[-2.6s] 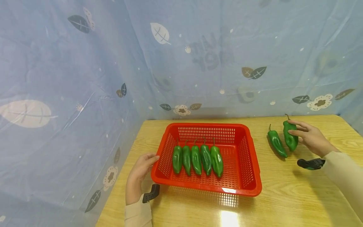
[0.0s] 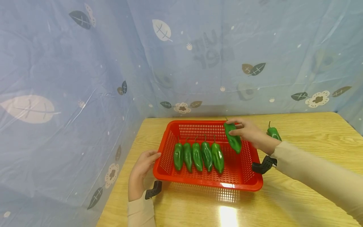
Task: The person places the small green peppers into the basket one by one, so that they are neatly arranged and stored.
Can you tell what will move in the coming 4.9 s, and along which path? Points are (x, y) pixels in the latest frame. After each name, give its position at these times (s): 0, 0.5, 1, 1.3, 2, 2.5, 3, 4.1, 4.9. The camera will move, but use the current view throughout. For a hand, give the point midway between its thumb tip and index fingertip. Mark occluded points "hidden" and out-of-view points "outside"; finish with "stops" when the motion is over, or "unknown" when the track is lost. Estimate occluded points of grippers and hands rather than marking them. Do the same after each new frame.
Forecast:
green pepper: (233, 137) (228, 146) (225, 153) (226, 153) (227, 155) (227, 156) (226, 159) stops
right hand: (229, 128) (223, 137) (222, 145) (223, 146) (225, 149) (226, 149) (225, 152) (225, 149) (237, 117)

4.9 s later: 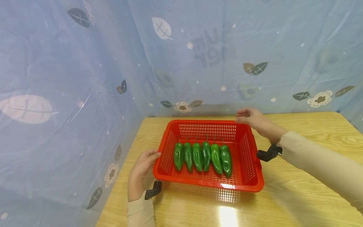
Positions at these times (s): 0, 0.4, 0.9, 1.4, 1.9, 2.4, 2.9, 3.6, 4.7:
green pepper: (277, 140) (277, 140) (277, 140) (277, 142) (277, 143) (274, 135) (266, 131) (241, 134) (233, 151)
right hand: (238, 117) (262, 113) (277, 126) (272, 134) (272, 135) (270, 126) (262, 120) (234, 125) (227, 144)

